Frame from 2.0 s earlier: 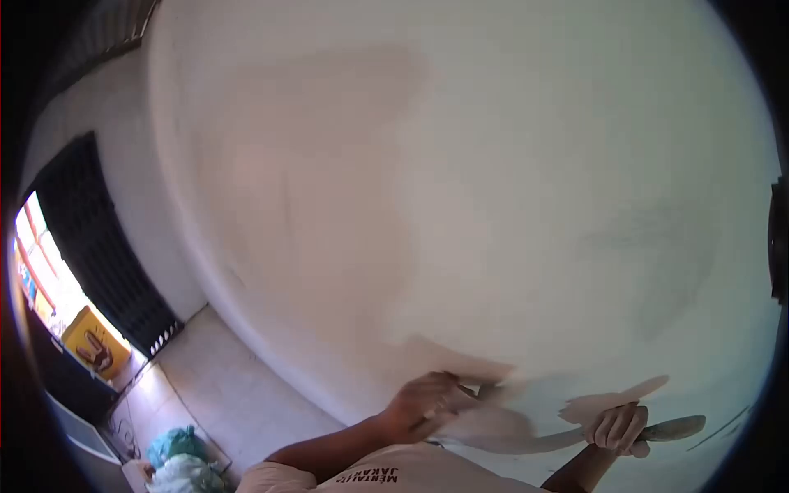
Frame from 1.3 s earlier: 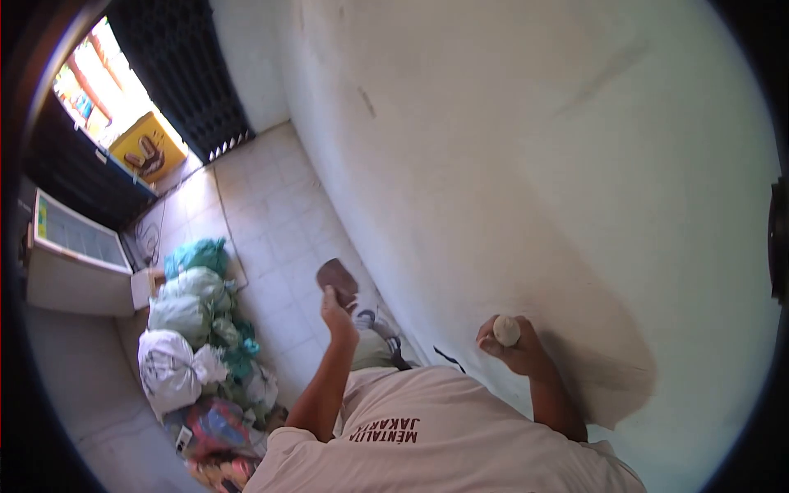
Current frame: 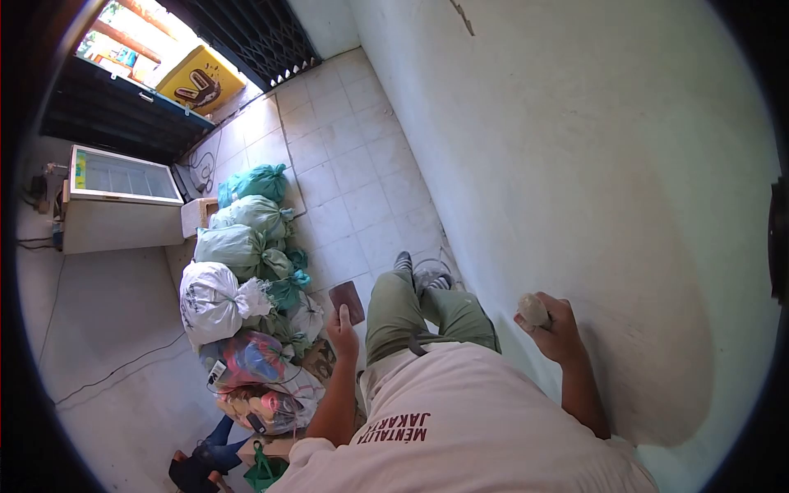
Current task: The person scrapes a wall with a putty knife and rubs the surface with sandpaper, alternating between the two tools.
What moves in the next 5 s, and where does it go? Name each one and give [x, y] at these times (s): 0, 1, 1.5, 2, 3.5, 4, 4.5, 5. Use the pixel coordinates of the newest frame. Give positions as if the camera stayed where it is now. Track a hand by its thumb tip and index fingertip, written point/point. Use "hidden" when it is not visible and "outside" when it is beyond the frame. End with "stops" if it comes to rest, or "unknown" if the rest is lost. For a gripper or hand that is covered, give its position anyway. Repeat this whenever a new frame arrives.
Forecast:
metal putty knife: [535, 311] [324, 231] [338, 230] [371, 157] [414, 272] [420, 273] [392, 154] hidden
folded brown sandpaper: [346, 303] [309, 327] [287, 264] [318, 171] [639, 273] [575, 330] [374, 85] hidden
left hand: [341, 310]/[350, 312] [304, 325]/[305, 325] [285, 271]/[285, 262] [314, 179]/[313, 172] [602, 262]/[635, 294] [549, 301]/[561, 330] [375, 92]/[386, 94] unknown
right hand: [518, 318]/[529, 318] [323, 241]/[322, 241] [330, 241]/[336, 235] [361, 163]/[369, 159] [411, 263]/[420, 267] [413, 289]/[422, 291] [379, 196]/[389, 183] unknown

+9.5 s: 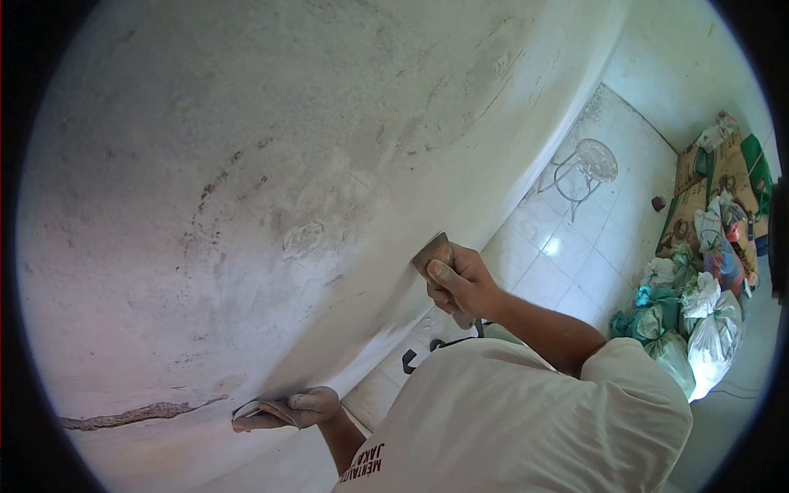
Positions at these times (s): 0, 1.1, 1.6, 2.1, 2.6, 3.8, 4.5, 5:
metal putty knife: [445, 279] [448, 285] [459, 319] [426, 335] [446, 337] [418, 317] [418, 308] [425, 324]
folded brown sandpaper: [266, 412] [270, 416] [265, 419] [385, 434] [494, 340] [545, 107] stops
left hand: [291, 402]/[245, 401] [292, 414]/[251, 410] [292, 412]/[256, 408] [402, 446]/[412, 431] [481, 356]/[474, 336] [400, 297]/[420, 300] [407, 293]/[425, 298] [412, 299]/[432, 308]
right hand: [434, 263]/[436, 274] [434, 265]/[435, 282] [458, 310]/[450, 321] [441, 343]/[439, 341] [495, 321]/[479, 322] [565, 102]/[549, 103] stops

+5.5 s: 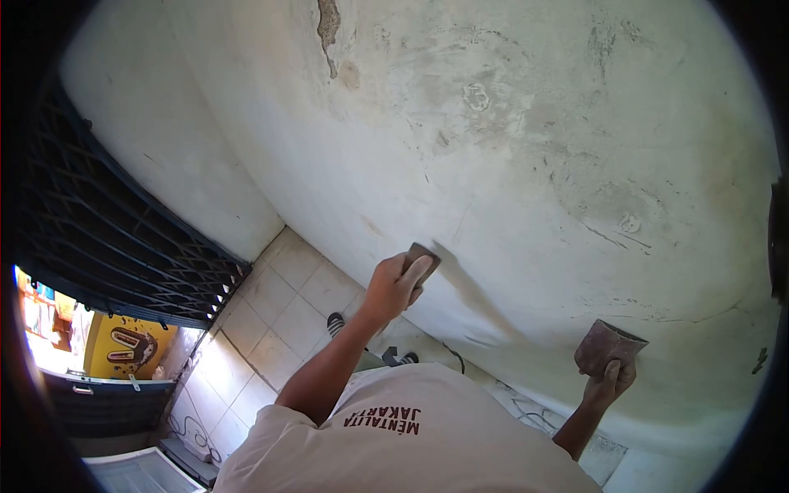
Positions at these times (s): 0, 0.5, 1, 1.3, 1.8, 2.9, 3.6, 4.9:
metal putty knife: [411, 275] [436, 262] [418, 273] [434, 257] [410, 276] [414, 271] [424, 259] [420, 269]
left hand: [436, 253]/[427, 276] [454, 245]/[441, 270] [445, 252]/[435, 277] [454, 242]/[441, 270] [438, 252]/[426, 280] [438, 252]/[427, 278] [445, 239]/[433, 270] [447, 246]/[435, 275]

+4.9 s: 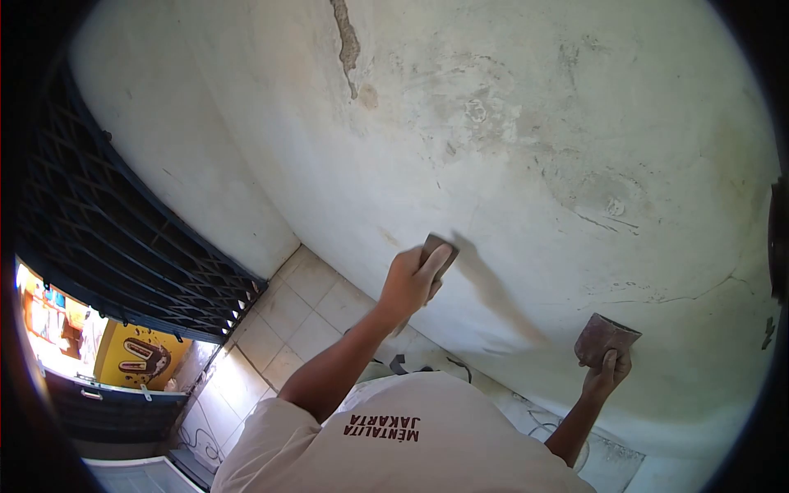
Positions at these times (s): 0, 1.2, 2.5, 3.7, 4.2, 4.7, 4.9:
metal putty knife: [427, 269] [441, 268] [433, 270] [457, 255] [446, 261] [428, 270] [421, 265]
left hand: [451, 247]/[442, 275] [462, 249]/[455, 274] [460, 252]/[448, 276] [478, 239]/[465, 260] [470, 246]/[457, 268] [453, 253]/[445, 270] [444, 248]/[436, 267]

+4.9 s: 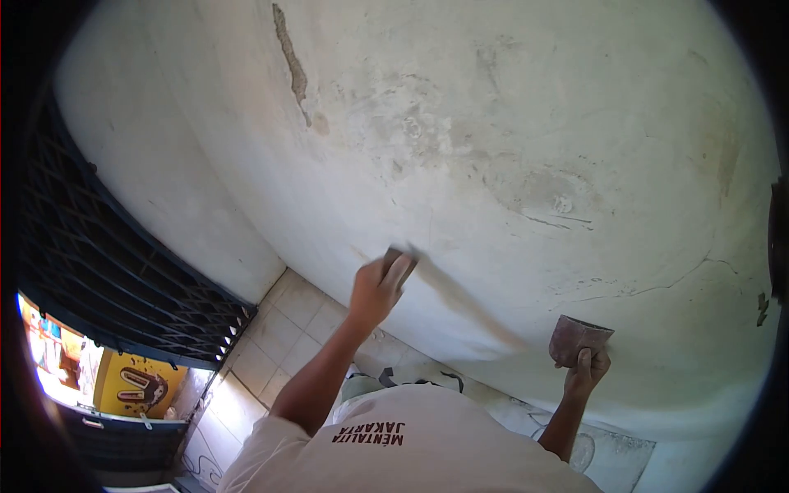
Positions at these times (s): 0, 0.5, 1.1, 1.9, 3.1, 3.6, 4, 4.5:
metal putty knife: [388, 279] [395, 274] [405, 271] [386, 304] [380, 289] [375, 290] [368, 310] [392, 321]
folded brown sandpaper: [579, 343] [579, 342] [578, 341] [577, 342] [574, 342] [576, 342] [530, 339] [372, 301]
left hand: [408, 261]/[404, 279] [415, 260]/[406, 277] [420, 260]/[418, 274] [414, 274]/[406, 296] [405, 258]/[396, 286] [397, 259]/[387, 288] [395, 291]/[396, 312] [383, 295]/[385, 313]
right hand: [589, 351]/[581, 347] [587, 352]/[582, 347] [587, 351]/[580, 346] [585, 349]/[580, 347] [582, 349]/[577, 346] [583, 349]/[578, 347] [537, 348]/[529, 343] [392, 320]/[395, 325]

